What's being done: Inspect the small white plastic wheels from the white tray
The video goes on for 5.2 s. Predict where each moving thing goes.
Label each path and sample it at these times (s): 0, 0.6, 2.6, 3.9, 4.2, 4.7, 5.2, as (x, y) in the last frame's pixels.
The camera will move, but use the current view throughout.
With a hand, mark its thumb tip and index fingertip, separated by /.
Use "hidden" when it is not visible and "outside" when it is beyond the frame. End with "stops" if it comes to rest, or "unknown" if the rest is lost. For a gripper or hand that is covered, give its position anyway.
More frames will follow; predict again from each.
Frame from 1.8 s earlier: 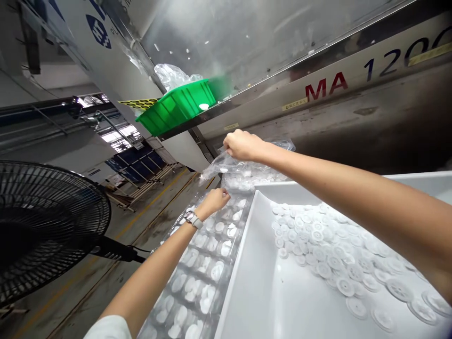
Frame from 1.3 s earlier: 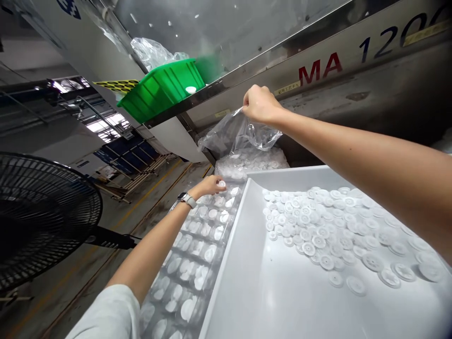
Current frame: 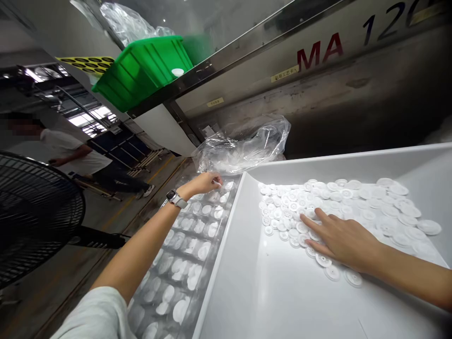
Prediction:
right hand: (309, 238)/(302, 217) (309, 236)/(302, 218) (319, 242)/(321, 228) outside outside outside outside/(451, 328)

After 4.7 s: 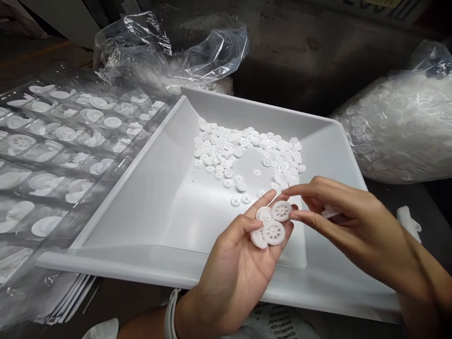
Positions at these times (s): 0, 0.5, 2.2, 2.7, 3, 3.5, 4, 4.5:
handful of white plastic wheels: (271, 224) (278, 229) (262, 217) (258, 218) (259, 219) (258, 219) (263, 222) (263, 226)
left hand: (266, 217)/(273, 192) (278, 226)/(286, 196) (248, 202)/(265, 187) (244, 201)/(252, 197) (242, 203)/(260, 182) (241, 202)/(259, 184) (250, 201)/(266, 183) (257, 203)/(270, 185)
right hand: (293, 214)/(283, 199) (289, 202)/(286, 195) unknown

